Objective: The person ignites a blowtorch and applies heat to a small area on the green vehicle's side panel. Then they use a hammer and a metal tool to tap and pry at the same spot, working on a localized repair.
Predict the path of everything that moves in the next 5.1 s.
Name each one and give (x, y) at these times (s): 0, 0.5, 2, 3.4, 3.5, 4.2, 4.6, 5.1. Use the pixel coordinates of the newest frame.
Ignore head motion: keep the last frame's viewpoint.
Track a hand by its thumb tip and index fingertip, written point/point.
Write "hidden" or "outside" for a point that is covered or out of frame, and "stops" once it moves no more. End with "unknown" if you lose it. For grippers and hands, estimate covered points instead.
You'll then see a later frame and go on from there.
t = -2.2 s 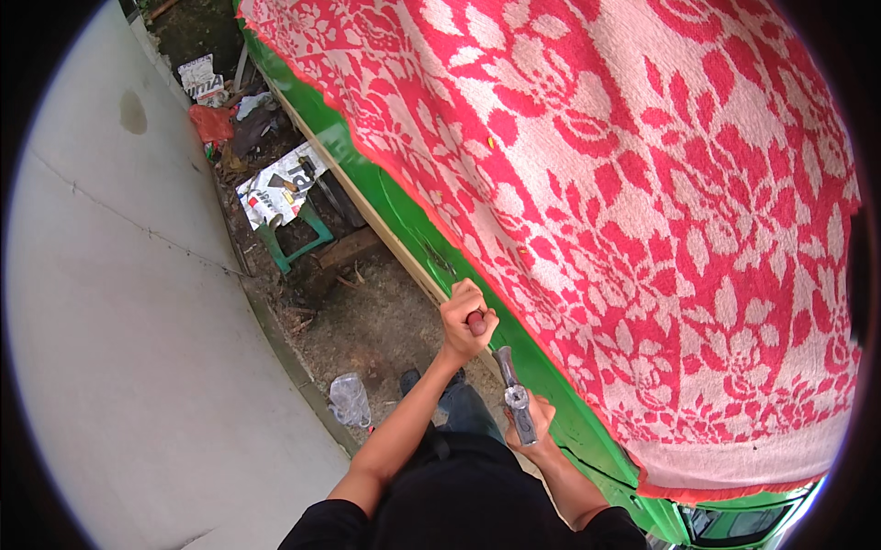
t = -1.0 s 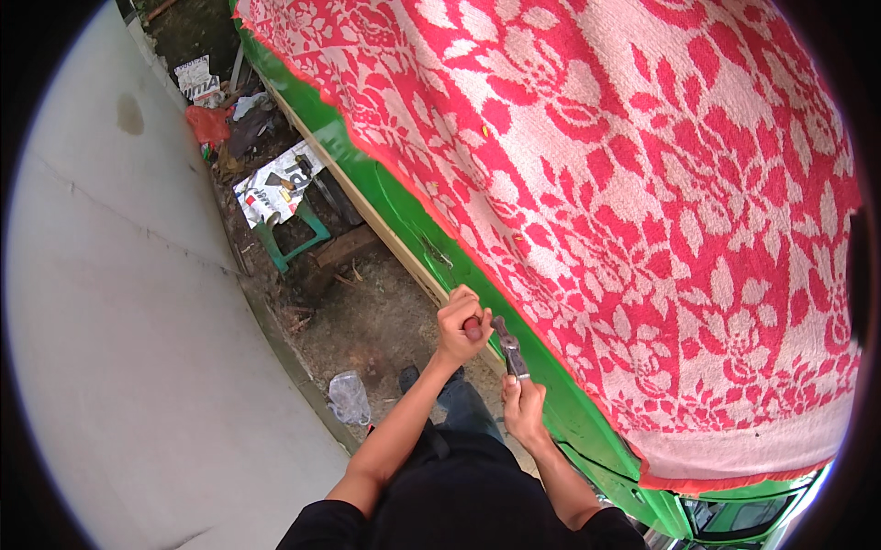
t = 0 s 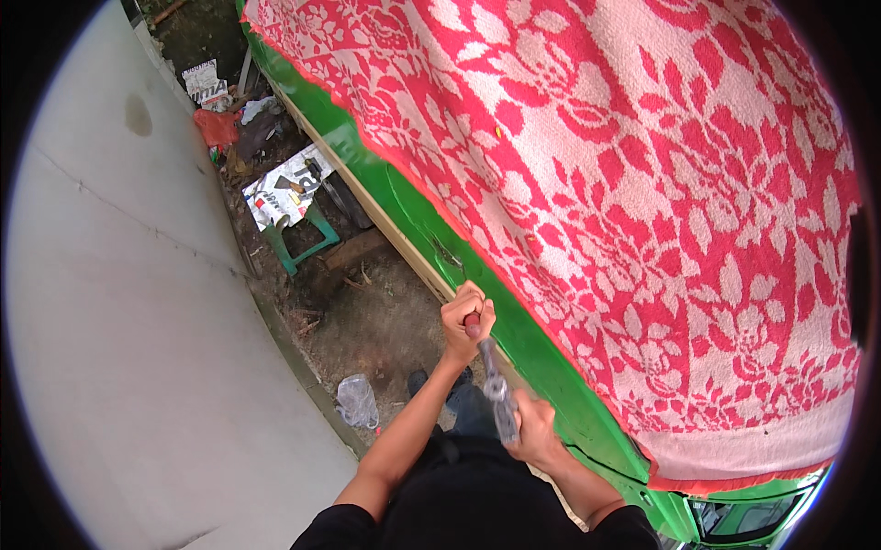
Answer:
metal hammer: (504, 401) (482, 408) (479, 382) (505, 397) (506, 397) (505, 387) stops
red-handled screwdriver: (469, 312) (466, 320) (467, 311) (464, 307) (469, 313) (464, 295) (467, 303) (459, 288)
left hand: (490, 300)/(475, 316) (485, 314)/(471, 331) (490, 311)/(474, 323) (479, 306)/(468, 314) (485, 311)/(472, 319) (481, 296)/(470, 304) (485, 302)/(472, 311) (480, 289)/(467, 297)

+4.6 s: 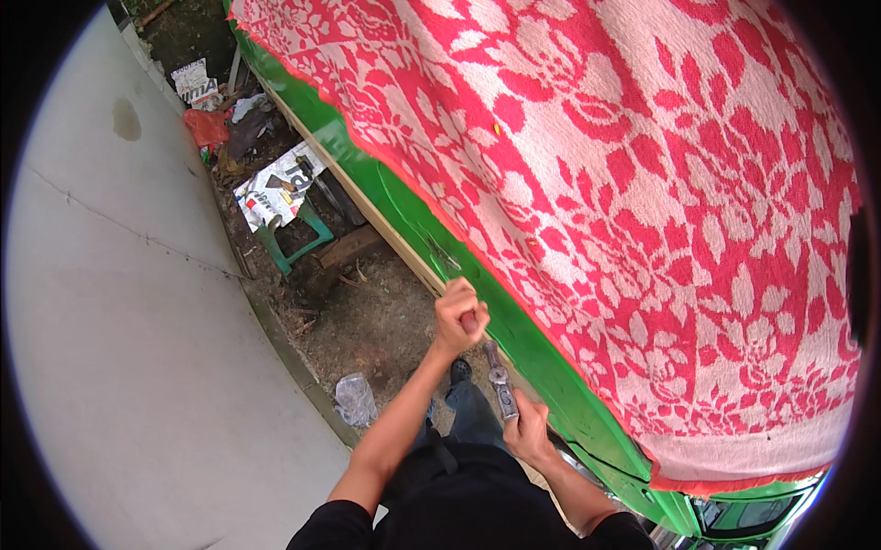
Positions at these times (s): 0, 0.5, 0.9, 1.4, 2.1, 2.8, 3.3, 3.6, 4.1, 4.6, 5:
metal hammer: (504, 390) (501, 390) (498, 389) (513, 345) (485, 321) (491, 343) (511, 317) (508, 315) (500, 312) (493, 305) (498, 301)
red-handled screwdriver: (464, 307) (455, 291) (457, 289) (468, 306) (433, 304) (441, 308) (448, 296) (445, 289) (448, 293) (442, 287) (448, 293)
left hand: (482, 305)/(469, 314) (477, 292)/(464, 300) (480, 292)/(466, 301) (489, 317)/(482, 308) (455, 331)/(462, 318) (447, 310)/(444, 296) (456, 303)/(453, 288) (453, 296)/(449, 281) (451, 300)/(447, 286) (450, 294)/(447, 284) (454, 301)/(448, 286)
right hand: (505, 405)/(505, 403) (501, 404)/(501, 404) (498, 401)/(499, 401) (490, 355)/(501, 358) (460, 341)/(469, 340) (486, 349)/(480, 348) (511, 331)/(501, 329) (509, 329)/(498, 327) (500, 326)/(489, 324) (494, 318)/(482, 316) (499, 317)/(487, 312)

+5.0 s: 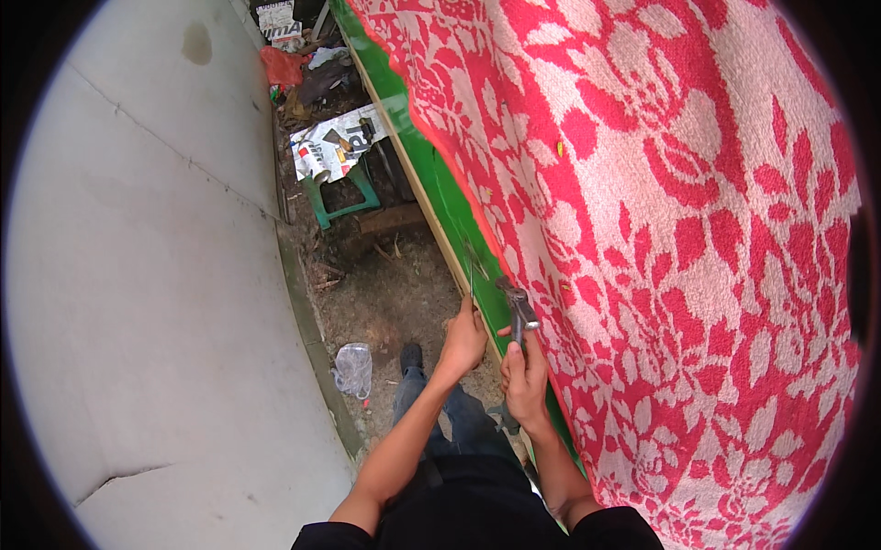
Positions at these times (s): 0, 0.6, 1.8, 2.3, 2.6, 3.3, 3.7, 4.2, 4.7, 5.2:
metal hammer: (516, 327) (521, 334) (520, 355) (512, 352) (513, 350) (516, 364) (512, 357) (510, 355) (506, 353) (506, 349)
red-handled screwdriver: (471, 300) (468, 292) (472, 299) (465, 291) (469, 302) (474, 304) (473, 299) (475, 306) (462, 282) (469, 288)
right hand: (511, 344)/(502, 334) (514, 351)/(505, 343) (513, 368)/(503, 358) (508, 365)/(499, 354) (507, 364)/(498, 354) (510, 377)/(499, 368) (507, 372)/(497, 363) (504, 369)/(494, 357) stops

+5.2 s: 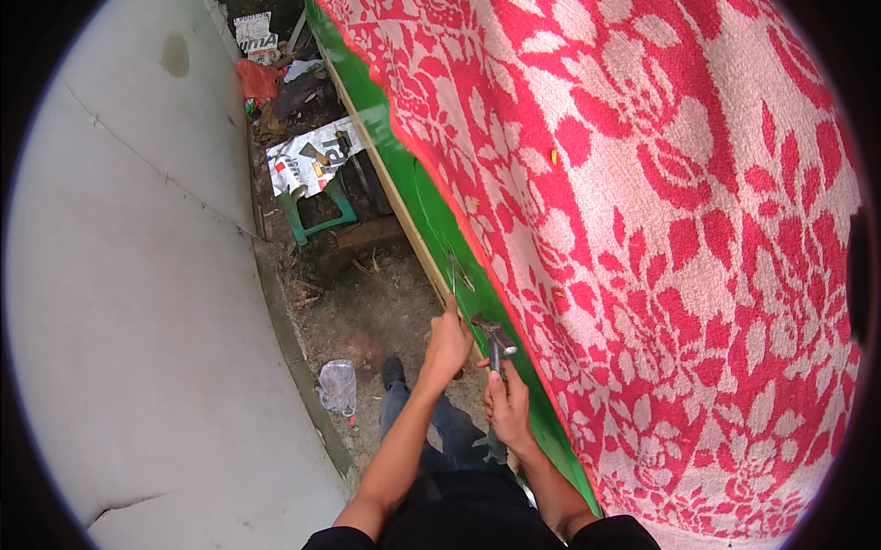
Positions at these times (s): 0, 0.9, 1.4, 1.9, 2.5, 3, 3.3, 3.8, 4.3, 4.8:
metal hammer: (496, 357) (508, 372) (501, 366) (512, 355) (524, 346) (522, 352) (527, 353) (524, 354) (521, 348) (520, 345)
red-handled screwdriver: (453, 298) (458, 304) (454, 296) (436, 279) (449, 328) (417, 285) (419, 263) (428, 255) stops
left hand: (460, 323)/(452, 297) (464, 330)/(452, 296) (459, 322)/(454, 294) (437, 286)/(437, 268) (437, 322)/(466, 297) (434, 298)/(421, 300) (436, 271)/(433, 268) (454, 260)/(442, 254) (442, 251)/(430, 242) (451, 249)/(438, 243)
right hand: (492, 372)/(481, 364) (503, 386)/(491, 380) (499, 381)/(487, 374) (507, 369)/(495, 364) (519, 365)/(507, 355) (516, 371)/(502, 362) (522, 371)/(508, 363) (521, 371)/(508, 361) (517, 365)/(504, 354) (514, 362)/(502, 351)

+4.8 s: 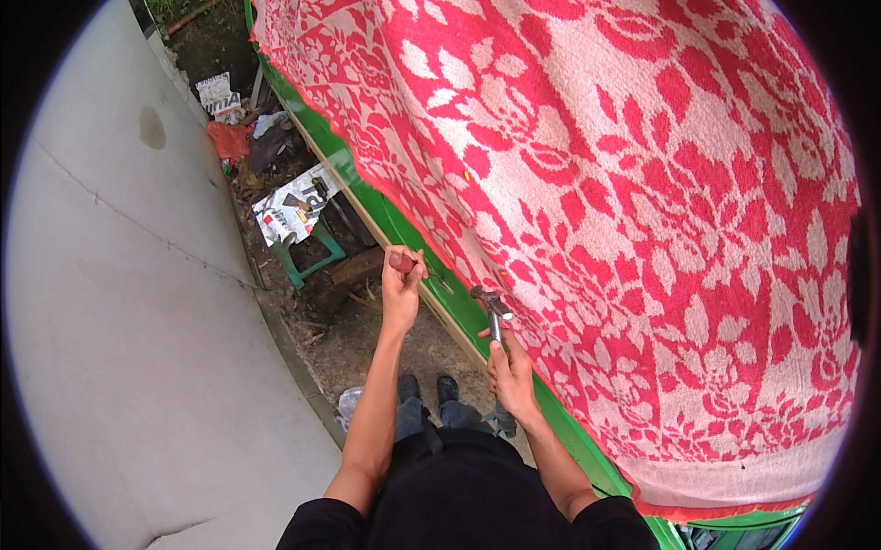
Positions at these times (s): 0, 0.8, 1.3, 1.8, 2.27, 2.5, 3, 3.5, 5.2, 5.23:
metal hammer: (496, 327) (450, 280) (414, 296) (507, 289) (485, 292) (439, 285) (377, 336) (381, 347) (494, 349) (492, 349)
red-handled screwdriver: (406, 265) (412, 272) (419, 273) (403, 283) (403, 280) (402, 279) (407, 283) (410, 285) (399, 296) (398, 296)
left hand: (425, 262)/(413, 259) (430, 267)/(422, 265) (438, 274)/(427, 267) (422, 279)/(412, 279) (421, 274)/(411, 274) (422, 273)/(412, 273) (427, 277)/(415, 274) (428, 282)/(420, 280) (417, 311)/(410, 305) (416, 312)/(410, 306)
right hand: (493, 341)/(483, 336) (451, 301)/(449, 281) (429, 321)/(427, 299) (505, 307)/(505, 302) (486, 311)/(485, 304) (447, 306)/(445, 290) (393, 362)/(399, 348) (394, 371)/(403, 360) (489, 359)/(490, 356) (488, 359)/(488, 355)

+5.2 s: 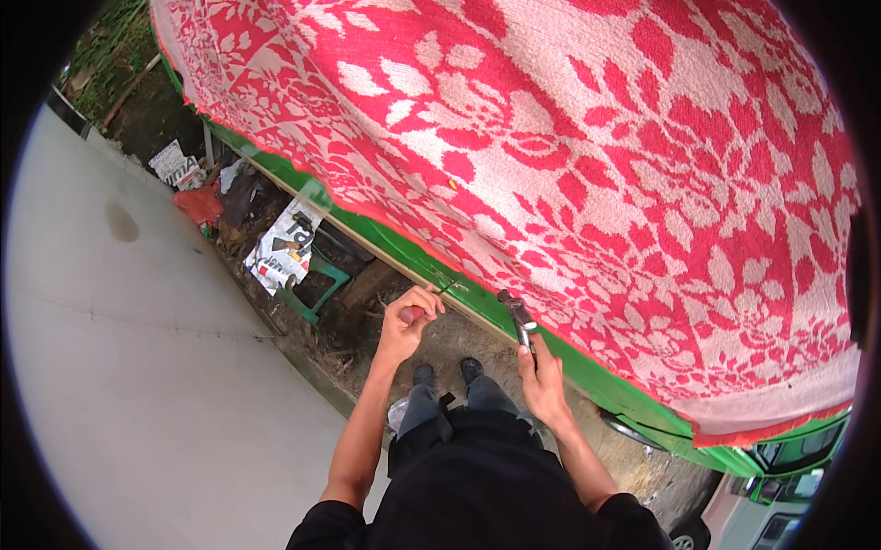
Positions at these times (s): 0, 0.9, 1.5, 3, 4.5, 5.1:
metal hammer: (524, 334) (424, 398) (433, 379) (430, 364) (434, 374) (440, 380)
red-handled screwdriver: (417, 309) (435, 314) (435, 313) (435, 309) (442, 316) (443, 313)
left hand: (439, 319)/(432, 316) (450, 321)/(446, 319) (450, 318)/(444, 319) (452, 315)/(445, 315) (450, 324)/(449, 323) (452, 322)/(453, 320)
right hand: (523, 346)/(522, 340) (433, 410)/(439, 397) (443, 398)/(453, 390) (438, 387)/(450, 377) (439, 396)/(449, 386) (447, 392)/(461, 387)

